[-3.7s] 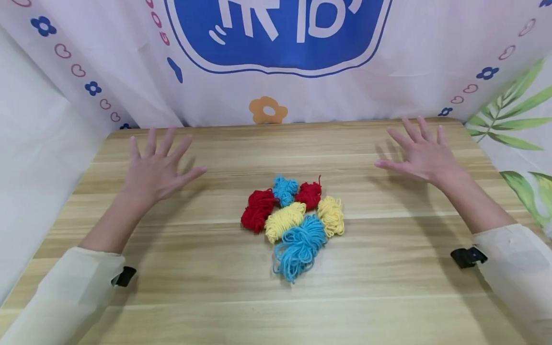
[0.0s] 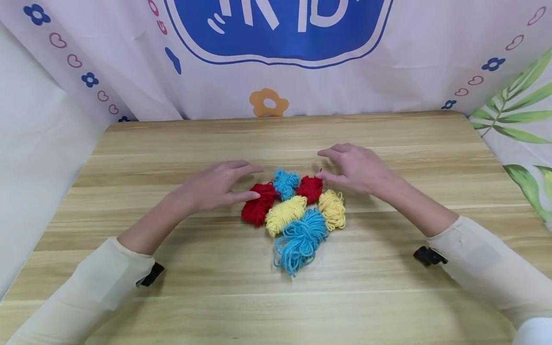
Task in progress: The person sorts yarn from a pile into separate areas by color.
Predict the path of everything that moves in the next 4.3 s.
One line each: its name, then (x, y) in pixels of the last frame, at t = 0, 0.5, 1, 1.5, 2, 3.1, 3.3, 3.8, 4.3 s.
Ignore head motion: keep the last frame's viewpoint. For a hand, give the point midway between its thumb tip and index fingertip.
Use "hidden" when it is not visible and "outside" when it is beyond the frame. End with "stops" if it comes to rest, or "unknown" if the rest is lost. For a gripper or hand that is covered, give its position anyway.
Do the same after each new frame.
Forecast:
large red yarn bundle: (259, 204) (259, 204) (259, 204) (258, 204) (257, 204) (256, 202) (253, 197) (246, 184) (237, 177)
left hand: (254, 184) (258, 186) (260, 193) (255, 193) (250, 192) (240, 189) (236, 186) (227, 176) (216, 169)
right hand: (310, 165) (305, 175) (306, 175) (307, 180) (307, 182) (306, 186) stops

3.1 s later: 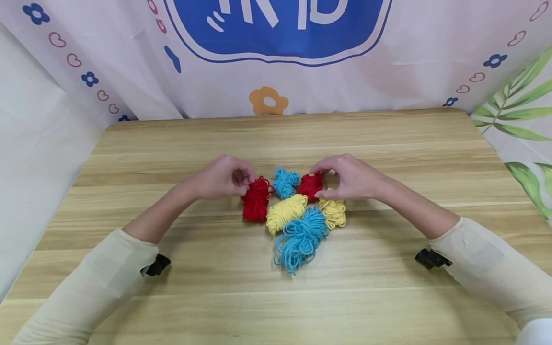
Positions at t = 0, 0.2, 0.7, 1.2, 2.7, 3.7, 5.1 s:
large red yarn bundle: (256, 200) (253, 196) (246, 183) (237, 175) (192, 156) (180, 161) (178, 174)
small red yarn bundle: (310, 186) (310, 186) (310, 186) (310, 186) (310, 186) (310, 188) (319, 160)
left hand: (240, 188) (237, 184) (227, 175) (217, 168) (170, 151) (157, 156) (157, 168)
right hand: (307, 185) (307, 185) (304, 186) (304, 187) (304, 188) (306, 187) (314, 160)

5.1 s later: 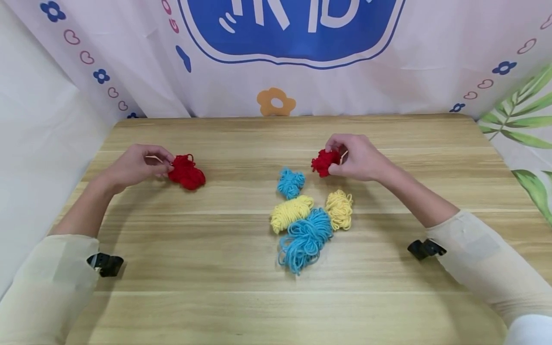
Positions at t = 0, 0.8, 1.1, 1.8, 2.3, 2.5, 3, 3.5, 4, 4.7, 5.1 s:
small red yarn bundle: (326, 162) (311, 159) (307, 160) (291, 160) (273, 159) (268, 160) (254, 159) (242, 162) (232, 164) (221, 164) (216, 164)
left hand: (166, 166) (168, 157) (171, 156) (172, 158) (171, 159) (170, 161) (170, 165) (169, 168) (173, 173) (174, 176) (175, 177)
right hand: (321, 161) (308, 158) (305, 159) (288, 159) (271, 158) (265, 158) (249, 158) (236, 159) (226, 162) (216, 162) (211, 162)

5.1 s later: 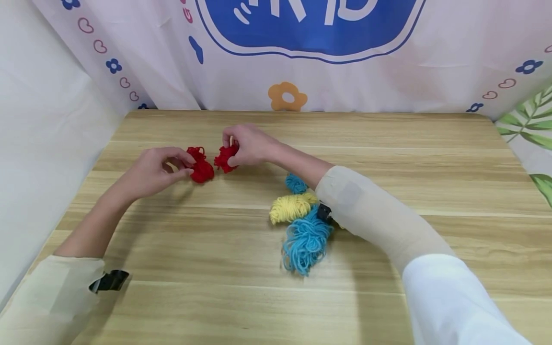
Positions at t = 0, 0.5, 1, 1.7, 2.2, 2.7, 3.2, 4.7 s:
left hand: (185, 170) (185, 172) (188, 177) (189, 179) (191, 178) (200, 177) (212, 175) (242, 170)
right hand: (221, 156) (219, 157) (219, 157) (215, 157) (218, 158) (225, 156) (239, 158) (281, 160)

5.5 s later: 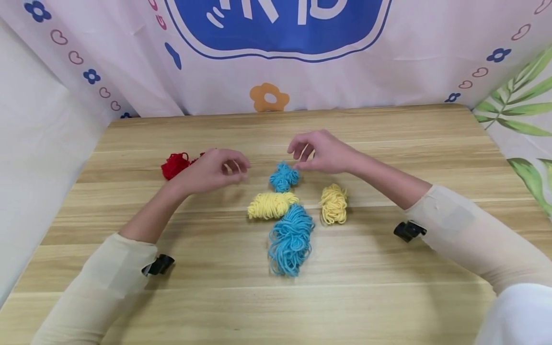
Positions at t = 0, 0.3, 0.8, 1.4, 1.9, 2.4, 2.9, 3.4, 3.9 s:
small blue yarn bundle: (284, 177) (284, 177) (284, 177) (285, 175) (290, 162) (291, 151) (291, 142) (291, 137) (294, 135)
left hand: (240, 175) (242, 176) (245, 174) (249, 173) (252, 172) (253, 172) (253, 174) (254, 176) (265, 188)
right hand: (285, 162) (286, 168) (286, 175) (290, 172) (295, 159) (297, 148) (296, 141) (296, 136) (299, 134)

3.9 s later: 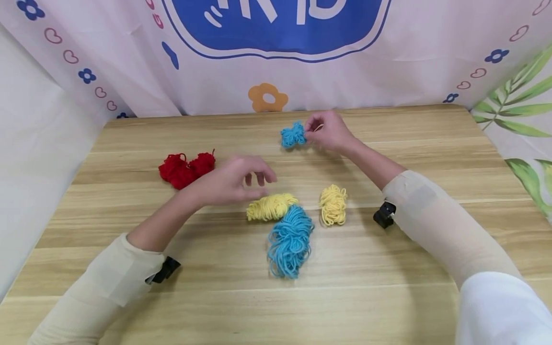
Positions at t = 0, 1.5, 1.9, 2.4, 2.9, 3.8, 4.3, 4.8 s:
large blue yarn bundle: (291, 242) (291, 244) (290, 244) (293, 242) (298, 235) (300, 207) (296, 192) (291, 177)
left hand: (264, 190) (284, 234) (283, 233) (285, 228) (289, 222) (289, 195) (282, 178) (276, 164)

